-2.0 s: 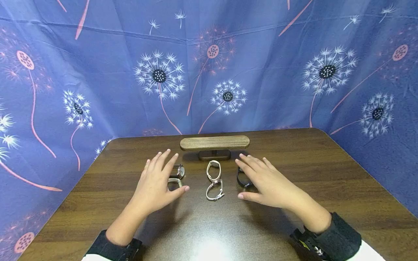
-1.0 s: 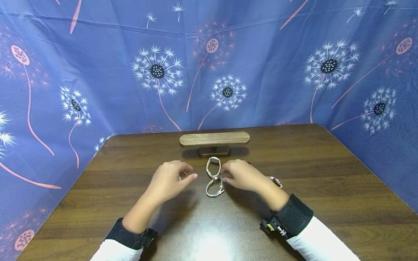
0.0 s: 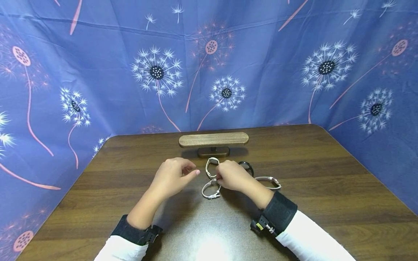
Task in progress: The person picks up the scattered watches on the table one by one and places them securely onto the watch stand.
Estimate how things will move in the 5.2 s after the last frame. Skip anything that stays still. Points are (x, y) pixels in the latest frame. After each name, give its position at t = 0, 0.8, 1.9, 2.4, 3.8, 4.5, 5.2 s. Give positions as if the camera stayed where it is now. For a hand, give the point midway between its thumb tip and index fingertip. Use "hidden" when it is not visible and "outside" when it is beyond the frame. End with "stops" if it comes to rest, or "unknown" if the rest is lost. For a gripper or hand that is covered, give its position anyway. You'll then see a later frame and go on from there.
small white watch with rose-gold case: (212, 189) (212, 165) (225, 139) (227, 137) (256, 132) (247, 137) (240, 138)
left hand: (201, 172) (207, 156) (226, 147) (229, 146) (195, 136) (188, 142) (189, 142)
right hand: (225, 182) (226, 159) (233, 137) (231, 139) (260, 131) (251, 137) (244, 137)

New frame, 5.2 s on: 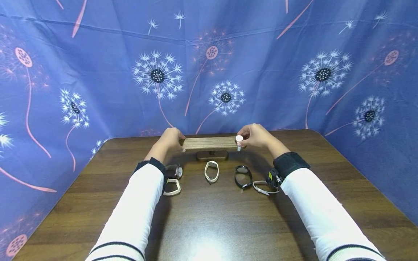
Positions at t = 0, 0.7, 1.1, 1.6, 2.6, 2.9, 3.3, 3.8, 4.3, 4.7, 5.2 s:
small white watch with rose-gold case: (239, 141) (235, 141) (233, 141) (228, 142) (218, 143) stops
left hand: (188, 145) (188, 144) (188, 145) (188, 145) (188, 145) (188, 145) (188, 145) (188, 144) (188, 143) (190, 157) (194, 172)
right hand: (243, 141) (238, 141) (236, 141) (231, 141) (221, 142) (220, 142) (219, 142) (220, 140) (234, 148) (255, 169) (271, 183)

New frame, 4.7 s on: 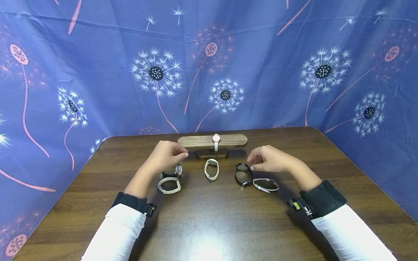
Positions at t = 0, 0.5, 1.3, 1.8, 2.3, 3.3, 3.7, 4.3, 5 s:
larger white watch with round dial: (266, 186) (266, 186) (267, 187) (263, 179) (234, 146) (221, 142) (220, 145) (226, 157) (223, 146)
left hand: (191, 156) (194, 171) (192, 174) (196, 171) (211, 163) (223, 150) (221, 152) (223, 157) (222, 146)
right hand: (255, 167) (271, 180) (276, 188) (272, 178) (243, 146) (224, 145) (227, 142) (228, 158) (226, 148)

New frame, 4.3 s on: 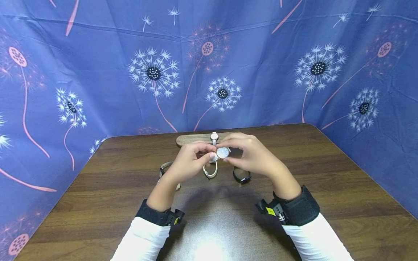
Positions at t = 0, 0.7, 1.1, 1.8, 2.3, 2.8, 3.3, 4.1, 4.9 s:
larger white watch with round dial: (222, 153) (218, 142) (216, 142) (220, 147) (231, 142) (251, 130) (253, 131) (244, 138) (241, 138)
left hand: (220, 154) (218, 142) (218, 142) (222, 147) (220, 148) (199, 137) (183, 129) (187, 142) (186, 141)
right hand: (224, 154) (222, 144) (223, 143) (224, 148) (235, 141) (255, 129) (257, 130) (248, 137) (244, 137)

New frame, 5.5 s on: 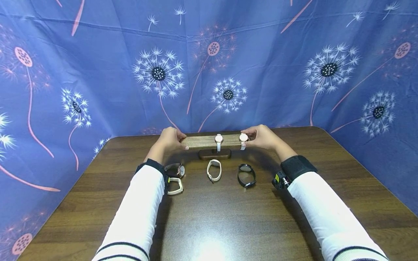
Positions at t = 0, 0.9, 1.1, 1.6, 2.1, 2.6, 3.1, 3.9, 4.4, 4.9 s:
larger white watch with round dial: (244, 140) (239, 141) (240, 141) (239, 141) (235, 141) (229, 141) stops
left hand: (190, 143) (191, 143) (190, 143) (191, 143) (190, 143) (190, 143) (190, 143) (190, 143) (187, 141) (186, 151)
right hand: (246, 139) (242, 140) (242, 141) (241, 142) (237, 142) (232, 142) (231, 142) (230, 143) (240, 138) (249, 155)

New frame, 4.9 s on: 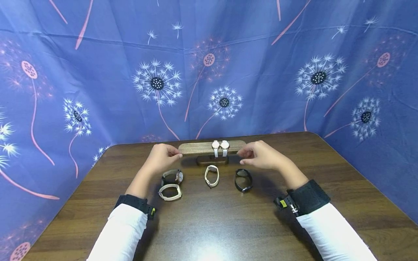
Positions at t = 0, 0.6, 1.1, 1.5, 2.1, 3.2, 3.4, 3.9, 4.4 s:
black watch: (243, 181) (243, 181) (244, 180) (243, 179) (229, 168) (220, 156) stops
left hand: (184, 156) (191, 171) (191, 172) (192, 173) (206, 160) (223, 160) stops
right hand: (244, 159) (253, 170) (251, 175) (250, 173) (236, 158) (230, 153) (226, 160) stops

